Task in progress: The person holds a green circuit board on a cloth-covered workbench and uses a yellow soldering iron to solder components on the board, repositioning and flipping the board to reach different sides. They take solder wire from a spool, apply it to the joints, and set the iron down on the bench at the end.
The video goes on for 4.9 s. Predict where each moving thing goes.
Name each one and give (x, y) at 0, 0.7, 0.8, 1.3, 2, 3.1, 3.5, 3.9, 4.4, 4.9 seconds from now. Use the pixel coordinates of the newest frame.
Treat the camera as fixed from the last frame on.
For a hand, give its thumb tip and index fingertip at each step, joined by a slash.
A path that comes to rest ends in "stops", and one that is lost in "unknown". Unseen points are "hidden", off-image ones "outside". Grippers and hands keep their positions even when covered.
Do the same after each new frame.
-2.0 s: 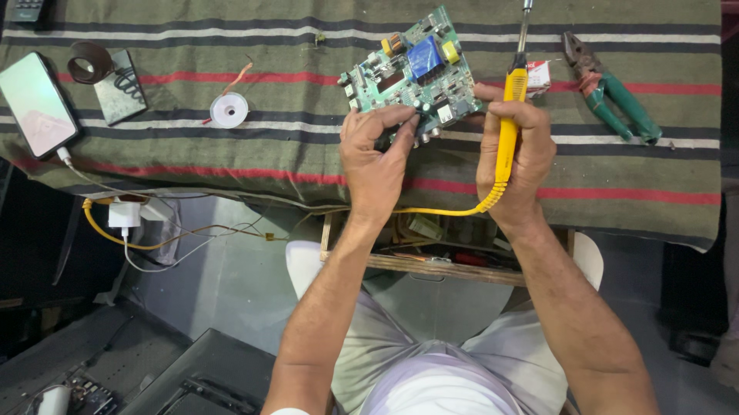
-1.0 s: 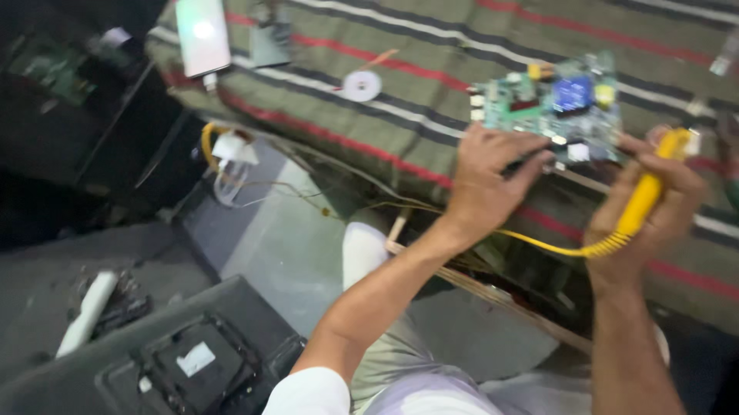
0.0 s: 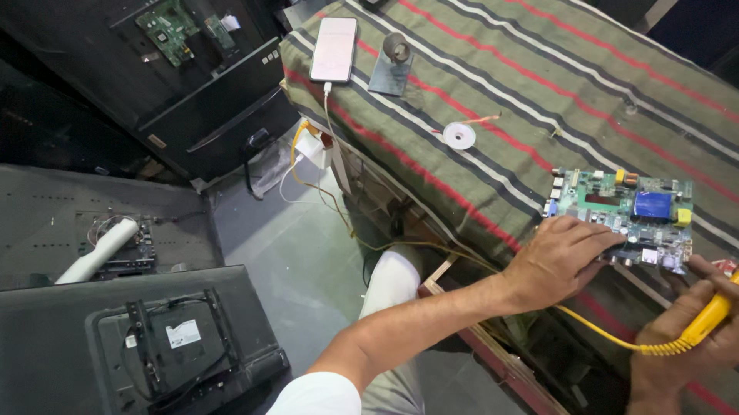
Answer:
green circuit board: (620, 217) (620, 202) (608, 177) (552, 137) (539, 140) (517, 132) (518, 133) (518, 134) (518, 134) (524, 139)
yellow soldering iron: (712, 315) outside outside (568, 309) (544, 288) outside outside outside outside outside
left hand: (601, 266)/(621, 237) (589, 241)/(598, 212) (565, 222)/(569, 189) (506, 178)/(505, 150) (493, 180)/(493, 155) (476, 171)/(474, 145) (476, 171)/(474, 146) (478, 171)/(476, 148) (476, 171)/(473, 148) (481, 177)/(480, 151)
right hand: (706, 287)/(703, 279) (720, 300)/outside (708, 339)/outside (579, 329)/(583, 302) (553, 305)/(559, 283) outside outside outside outside outside

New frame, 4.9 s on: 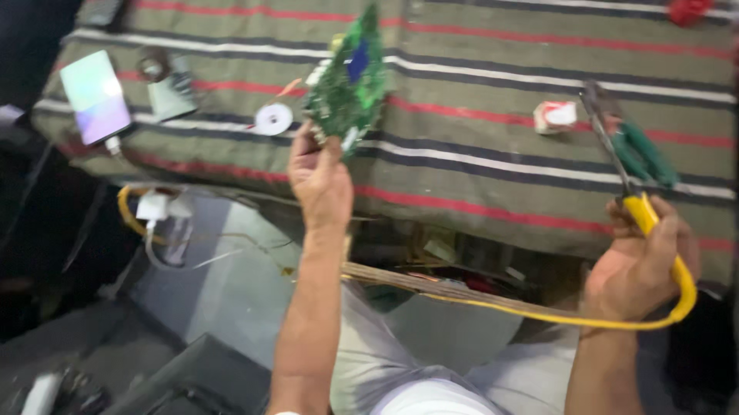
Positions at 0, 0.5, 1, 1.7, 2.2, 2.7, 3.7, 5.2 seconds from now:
green circuit board: (349, 83) (357, 78) (342, 79) (343, 84) (354, 80) (378, 73) (454, 90) (452, 88)
yellow soldering iron: (642, 213) (448, 211) (432, 208) (424, 206) (431, 210) (457, 211) (573, 215) (579, 220)
left hand: (334, 140)/(319, 116) (345, 137)/(329, 112) (331, 135)/(318, 112) (333, 137)/(319, 112) (342, 139)/(327, 114) (370, 139)/(351, 112) (461, 158)/(448, 119) (459, 138)/(454, 124)
right hand: (669, 221)/(649, 207) (457, 222)/(458, 200) (438, 216)/(438, 193) (430, 215)/(427, 191) (434, 220)/(433, 199) (463, 225)/(463, 203) (600, 222)/(579, 200) (607, 226)/(584, 203)

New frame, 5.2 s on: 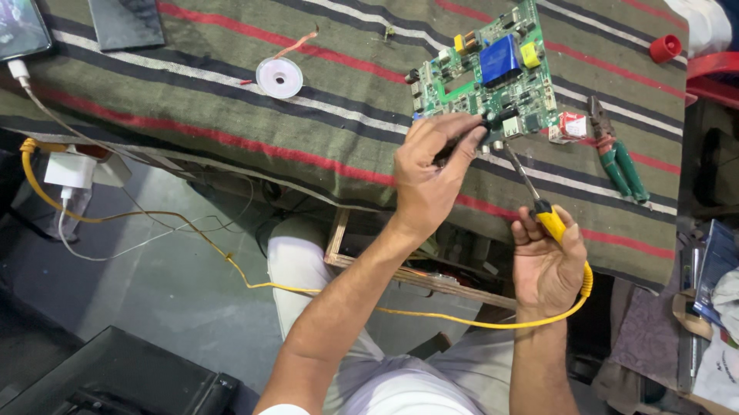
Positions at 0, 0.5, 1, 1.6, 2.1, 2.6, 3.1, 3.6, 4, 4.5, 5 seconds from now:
green circuit board: (483, 81) (480, 78) (479, 81) (429, 57) (396, 57) (391, 54) (395, 55) (404, 58) (370, 46) (355, 39) (353, 38)
yellow soldering iron: (552, 224) (551, 223) (544, 223) (495, 218) (461, 220) (456, 219) (459, 220) (463, 221) (443, 201) (430, 182) (424, 184)
left hand: (480, 135)/(477, 119) (495, 164)/(478, 117) (474, 157)/(472, 116) (405, 128)/(392, 88) (381, 124)/(365, 91) (373, 126)/(354, 92) (375, 126)/(360, 92) (385, 126)/(374, 93) (348, 104)/(329, 70) (329, 92)/(316, 61) (327, 90)/(316, 60)
right hand: (577, 230)/(557, 208) (576, 230)/(557, 207) (570, 231)/(548, 208) (508, 232)/(505, 207) (469, 236)/(470, 209) (462, 231)/(463, 208) (464, 235)/(465, 210) (468, 235)/(469, 212) (442, 211)/(450, 188) (429, 193)/(438, 169) (423, 195)/(430, 173)

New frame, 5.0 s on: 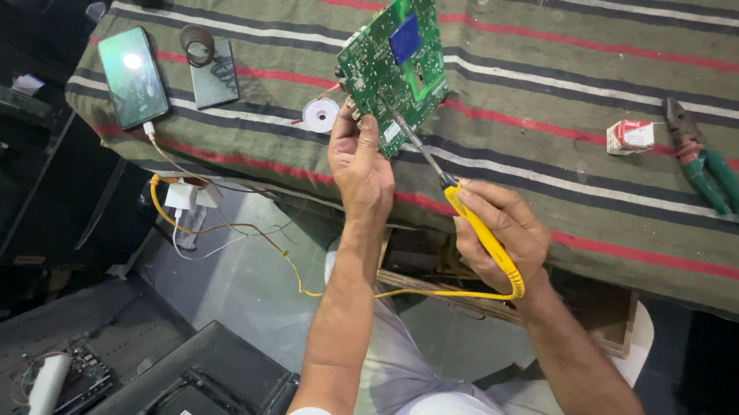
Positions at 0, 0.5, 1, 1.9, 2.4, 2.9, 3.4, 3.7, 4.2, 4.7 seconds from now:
green circuit board: (393, 69) (396, 70) (396, 69) (402, 69) (401, 70) (401, 70) (412, 70) (485, 98) (514, 121) (517, 119)
yellow soldering iron: (461, 203) (458, 209) (456, 209) (460, 212) (459, 211) (459, 212) (505, 199) (602, 139) (617, 146) (618, 145)
left hand: (370, 118)/(361, 93) (372, 120)/(361, 94) (372, 120)/(362, 92) (378, 121)/(366, 91) (378, 121)/(364, 91) (377, 120)/(363, 91) (386, 123)/(372, 93) (461, 164)/(452, 131) (507, 192)/(510, 153) (512, 187)/(514, 153)
right hand: (462, 214)/(464, 192) (460, 218)/(461, 199) (454, 218)/(458, 196) (459, 223)/(461, 203) (456, 220)/(459, 200) (456, 221)/(458, 200) (505, 212)/(517, 185) (607, 172)/(616, 127) (589, 163)/(624, 139) (603, 154)/(628, 132)

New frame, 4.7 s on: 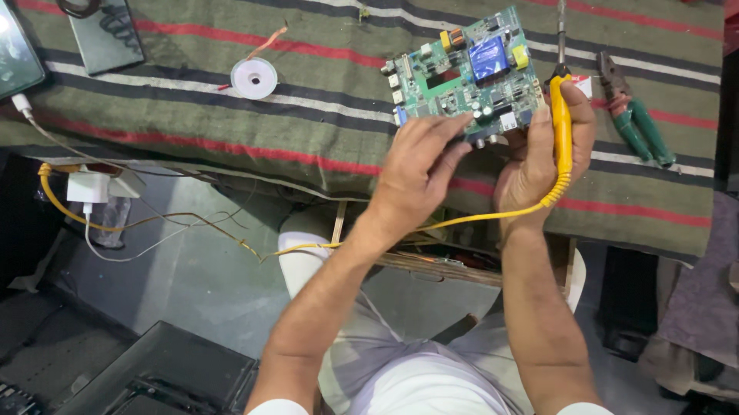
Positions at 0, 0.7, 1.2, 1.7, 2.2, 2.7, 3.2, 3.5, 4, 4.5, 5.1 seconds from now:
green circuit board: (466, 78) (464, 83) (461, 84) (465, 82) (462, 81) (459, 82) (460, 82) (460, 78) (459, 78) (456, 73) (386, 37)
yellow soldering iron: (560, 101) (559, 104) (555, 106) (566, 104) (560, 107) (553, 109) (552, 108) (552, 107) (551, 107) (549, 99) (483, 172)
left hand: (466, 150)/(467, 114) (463, 127)/(477, 108) (460, 129)/(475, 110) (463, 123)/(481, 105) (461, 128)/(477, 109) (457, 128)/(474, 108) (461, 126)/(470, 114) (463, 139)/(463, 96) (455, 155)/(466, 111) (447, 144)/(460, 102) (337, 67)/(335, 47)
right hand: (547, 111)/(568, 88) (541, 118)/(566, 92) (536, 117)/(559, 97) (522, 124)/(567, 102) (520, 125)/(555, 106) (515, 124)/(547, 106) (515, 123)/(547, 105) (513, 123)/(548, 102) (513, 123)/(546, 103) (510, 113)/(547, 89) (488, 187)/(488, 158)

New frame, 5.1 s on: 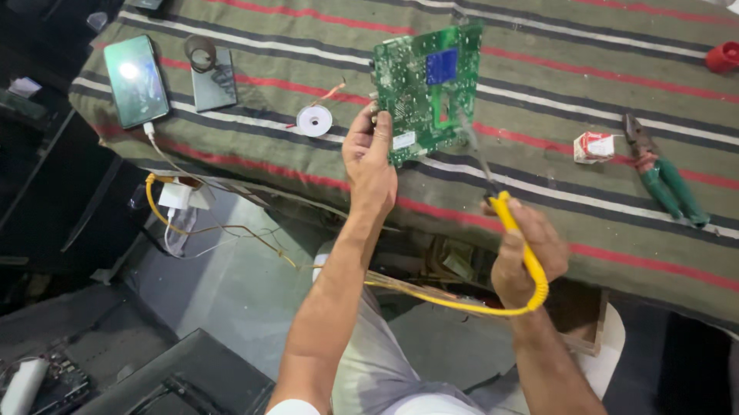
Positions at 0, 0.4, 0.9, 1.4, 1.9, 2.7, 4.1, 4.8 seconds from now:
yellow soldering iron: (506, 213) (470, 202) (466, 198) stops
left hand: (382, 114)/(383, 98) (385, 111)/(385, 97) (391, 110)/(392, 100) (393, 110)/(392, 98) (401, 115)/(394, 97) stops
right hand: (511, 228)/(512, 201) (472, 213)/(480, 193) (464, 209)/(474, 190) (457, 217)/(465, 196) stops

